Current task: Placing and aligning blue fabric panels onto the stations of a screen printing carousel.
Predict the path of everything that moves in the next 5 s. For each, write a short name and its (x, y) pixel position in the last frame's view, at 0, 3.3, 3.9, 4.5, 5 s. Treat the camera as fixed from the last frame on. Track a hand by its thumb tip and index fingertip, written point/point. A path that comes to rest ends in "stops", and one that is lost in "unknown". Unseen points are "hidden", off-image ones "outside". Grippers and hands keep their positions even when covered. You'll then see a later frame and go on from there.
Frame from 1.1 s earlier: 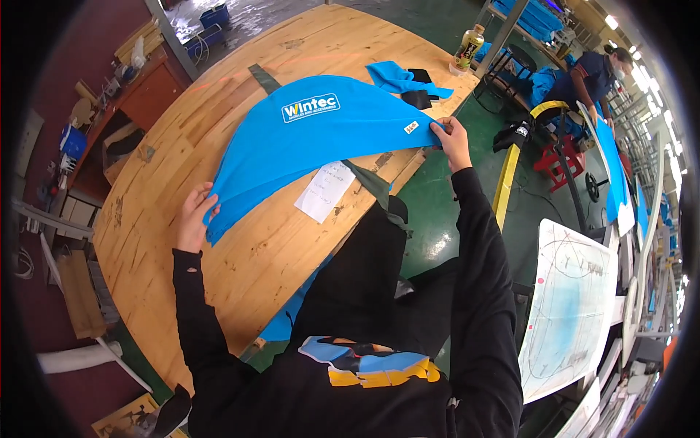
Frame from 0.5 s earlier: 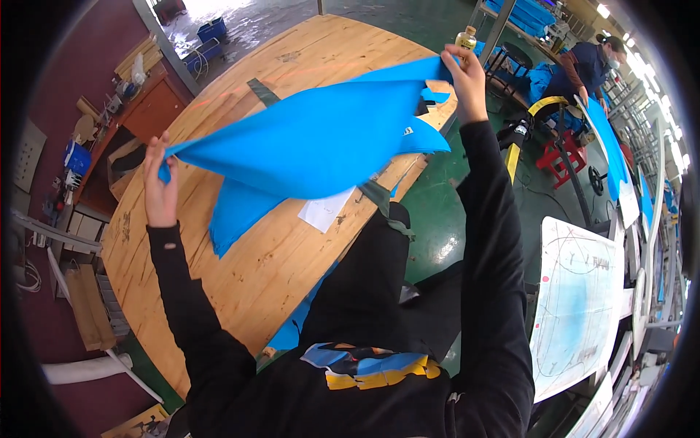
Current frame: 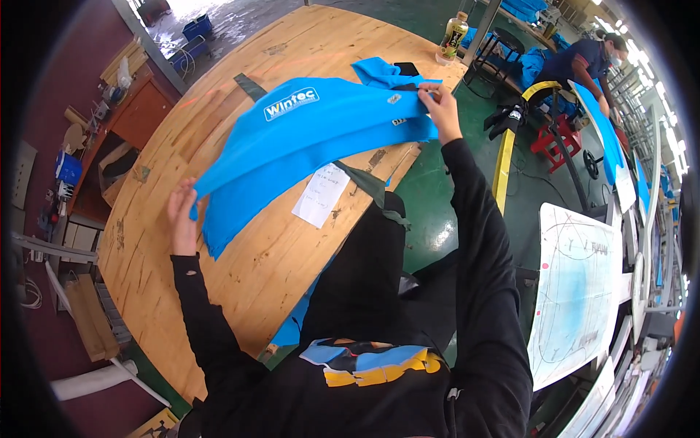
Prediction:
blue fabric panel with white Wintec logo: (297, 122) (312, 128) stops
left hand: (191, 191)/(188, 181) outside (410, 265)/(414, 258) (401, 267)/(409, 257) (401, 267)/(409, 256)

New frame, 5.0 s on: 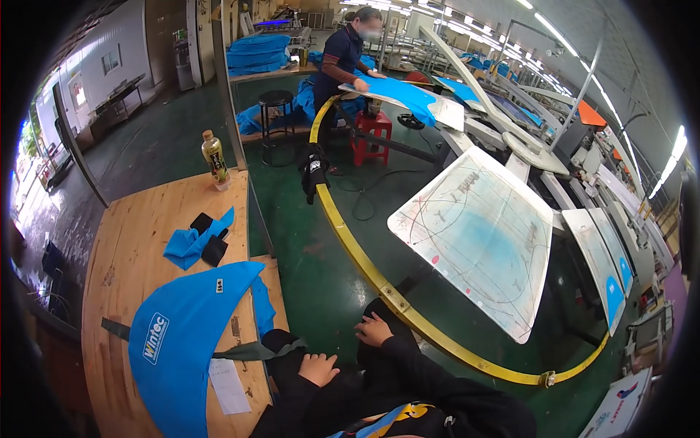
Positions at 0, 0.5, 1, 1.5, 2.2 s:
left hand: (338, 370)/(335, 357) (338, 371)/(334, 357) (338, 371)/(335, 357) (325, 363)/(321, 349) (417, 298)/(423, 284)
right hand: (358, 336)/(358, 328) (358, 335)/(357, 328) (357, 335)/(357, 328) (350, 335)/(348, 328) (490, 304)/(489, 297)

